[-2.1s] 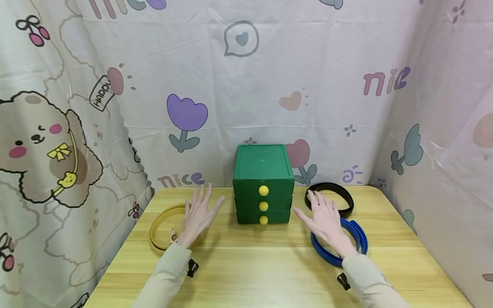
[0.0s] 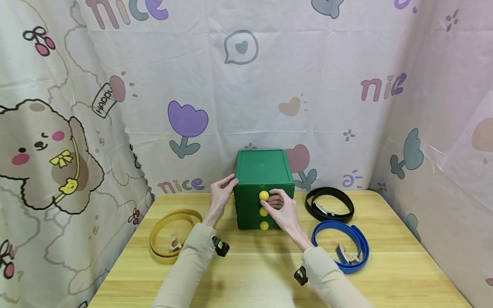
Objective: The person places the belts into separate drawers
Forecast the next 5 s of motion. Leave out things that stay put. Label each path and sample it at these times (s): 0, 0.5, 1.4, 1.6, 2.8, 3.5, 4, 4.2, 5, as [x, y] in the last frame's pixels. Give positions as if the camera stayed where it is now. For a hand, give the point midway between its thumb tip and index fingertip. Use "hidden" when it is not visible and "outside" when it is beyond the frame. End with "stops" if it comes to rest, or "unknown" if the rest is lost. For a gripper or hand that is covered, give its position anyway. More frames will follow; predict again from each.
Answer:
green top drawer with yellow knob: [264, 193] [264, 194] [264, 194] [264, 194] [265, 199] [265, 204] [265, 206] [265, 207] [265, 211]
right hand: [259, 199] [259, 198] [259, 199] [259, 200] [260, 208] [260, 213] [261, 217] [261, 218] [262, 225]

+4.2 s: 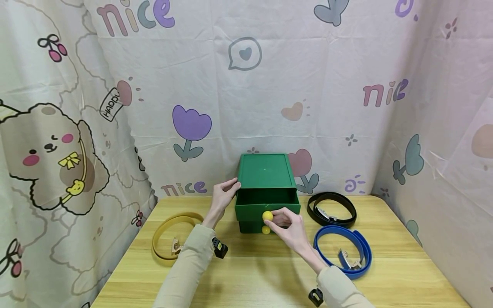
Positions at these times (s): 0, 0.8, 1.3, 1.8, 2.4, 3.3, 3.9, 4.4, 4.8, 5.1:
green top drawer with yellow knob: [267, 210] [267, 214] [267, 216] [267, 217] [268, 220] stops
right hand: [263, 221] [264, 228] [264, 232] [264, 234] [265, 237] [266, 240] [266, 241] [282, 248] [309, 250] [328, 248]

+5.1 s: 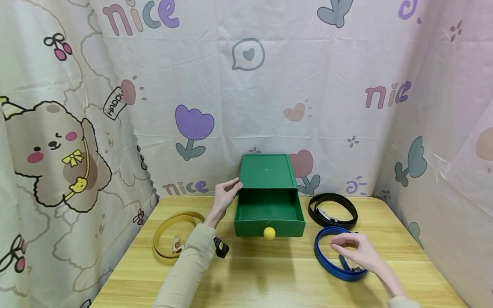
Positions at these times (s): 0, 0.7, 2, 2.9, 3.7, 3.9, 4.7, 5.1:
coiled blue belt: [343, 253] [343, 253] [338, 253] [335, 251] [335, 250] [335, 248] [335, 236] [336, 226]
right hand: [329, 249] [363, 260] [355, 269] [350, 272] [351, 270] [348, 267] [342, 252] [341, 242]

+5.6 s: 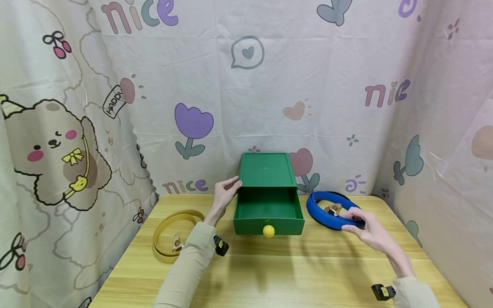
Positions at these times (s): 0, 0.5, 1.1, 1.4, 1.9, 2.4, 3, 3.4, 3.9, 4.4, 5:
coiled blue belt: [335, 211] [336, 199] [315, 194] [303, 194] [283, 197] [269, 202] [267, 204] [268, 206] [269, 203] stops
right hand: [339, 227] [340, 214] [323, 210] [308, 210] [289, 213] [277, 216] [276, 215] [277, 216] [276, 212] [274, 211] [271, 214]

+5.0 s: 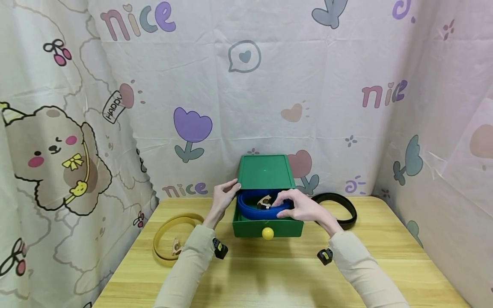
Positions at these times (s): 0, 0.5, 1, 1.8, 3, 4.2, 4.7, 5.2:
right hand: [269, 215] [270, 219] [271, 220] [269, 221] [271, 202] [266, 236] [261, 239] [262, 239]

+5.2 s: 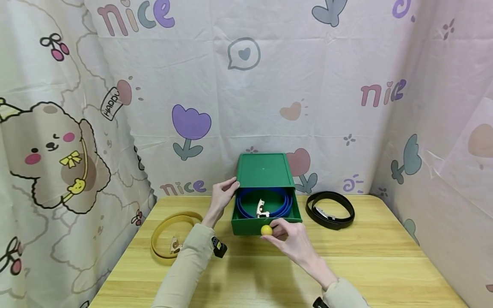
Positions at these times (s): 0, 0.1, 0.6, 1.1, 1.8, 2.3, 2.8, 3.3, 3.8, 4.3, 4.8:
green top drawer with yellow knob: [267, 220] [267, 220] [266, 218] [267, 216] [265, 212] [265, 209] [265, 207] [265, 205] [265, 203] stops
right hand: [261, 237] [261, 236] [262, 233] [262, 230] [261, 224] [261, 221] [260, 219] [260, 216] [260, 212] [259, 209] [260, 207]

